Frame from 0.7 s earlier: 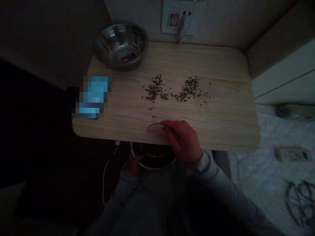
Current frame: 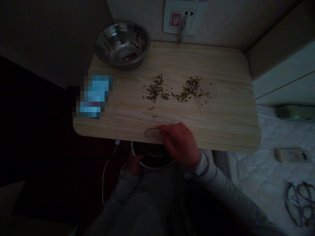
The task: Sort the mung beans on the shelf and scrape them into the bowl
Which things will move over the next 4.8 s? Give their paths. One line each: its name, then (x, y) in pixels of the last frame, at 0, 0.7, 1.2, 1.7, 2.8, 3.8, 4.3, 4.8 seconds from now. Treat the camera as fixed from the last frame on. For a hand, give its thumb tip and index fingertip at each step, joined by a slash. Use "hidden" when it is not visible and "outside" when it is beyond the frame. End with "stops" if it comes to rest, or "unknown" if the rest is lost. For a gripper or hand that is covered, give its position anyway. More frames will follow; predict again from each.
clear plastic protractor: (155, 134) (168, 134) (172, 132) (172, 132) (170, 136) stops
left hand: (144, 153)/(143, 147) (147, 160)/(144, 157) (146, 161)/(143, 157) (148, 161)/(143, 157) (147, 158)/(144, 156) stops
right hand: (164, 137)/(156, 129) (181, 136)/(174, 129) (185, 133)/(179, 126) (185, 133)/(178, 127) (183, 137)/(175, 130) stops

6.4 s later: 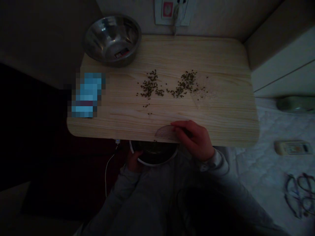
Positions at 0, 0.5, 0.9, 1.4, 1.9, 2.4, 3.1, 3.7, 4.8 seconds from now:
clear plastic protractor: (166, 132) (166, 132) (166, 133) (166, 133) (166, 133) (168, 132) (168, 131) (167, 129) (145, 132)
right hand: (178, 132)/(170, 125) (178, 132)/(171, 125) (178, 131)/(170, 125) (178, 132)/(170, 125) (177, 131)/(170, 125) (178, 131)/(171, 125) (179, 131)/(172, 124) (179, 130)/(173, 122) (156, 139)/(150, 133)

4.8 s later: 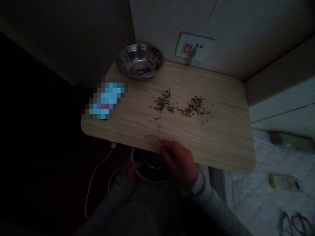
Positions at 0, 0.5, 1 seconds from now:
clear plastic protractor: (155, 142) (168, 140) (179, 135)
right hand: (163, 150)/(159, 143) (174, 142)/(172, 137) (185, 135)/(183, 131)

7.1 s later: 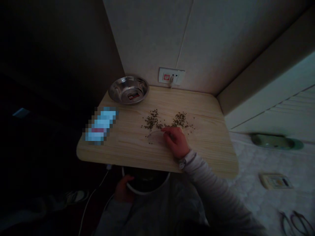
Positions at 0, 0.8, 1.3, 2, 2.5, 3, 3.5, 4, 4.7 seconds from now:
clear plastic protractor: (157, 137) (155, 140) (153, 143) (155, 144) (154, 144) (153, 149) (152, 149) (149, 164) (148, 150)
right hand: (166, 135)/(161, 131) (163, 137)/(158, 135) (162, 140)/(157, 138) (163, 141)/(157, 139) (163, 142)/(157, 139) (161, 146)/(156, 144) (160, 147)/(154, 145) (159, 161)/(151, 159) (150, 151)/(149, 150)

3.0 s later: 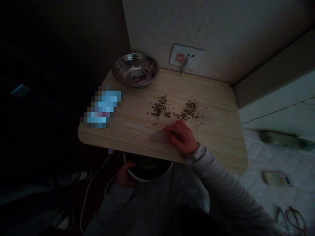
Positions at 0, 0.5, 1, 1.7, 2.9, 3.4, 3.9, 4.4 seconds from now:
clear plastic protractor: (160, 137) (159, 137) (155, 153) (153, 139) (174, 135) (191, 133) (199, 130) (203, 124)
right hand: (169, 135)/(163, 132) (168, 136)/(162, 133) (166, 150)/(158, 148) (156, 140)/(155, 138) (178, 134)/(176, 132) (195, 133)/(192, 131) (204, 128)/(201, 127) (207, 124)/(203, 123)

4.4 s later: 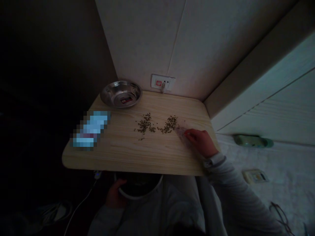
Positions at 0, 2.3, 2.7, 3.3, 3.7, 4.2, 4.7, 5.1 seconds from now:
clear plastic protractor: (184, 136) (141, 139) (134, 140) (131, 148) (130, 152) (129, 162) (132, 171) (146, 149)
dark bowl with a light metal rim: (138, 184) (134, 185) (134, 185) (133, 184) (133, 184) (132, 184) (131, 185) (141, 186)
right hand: (187, 135)/(184, 135) (149, 139)/(143, 134) (142, 139)/(136, 134) (139, 145)/(132, 142) (138, 149)/(131, 146) (137, 158)/(130, 155) (138, 169)/(130, 166) (156, 150)/(150, 145)

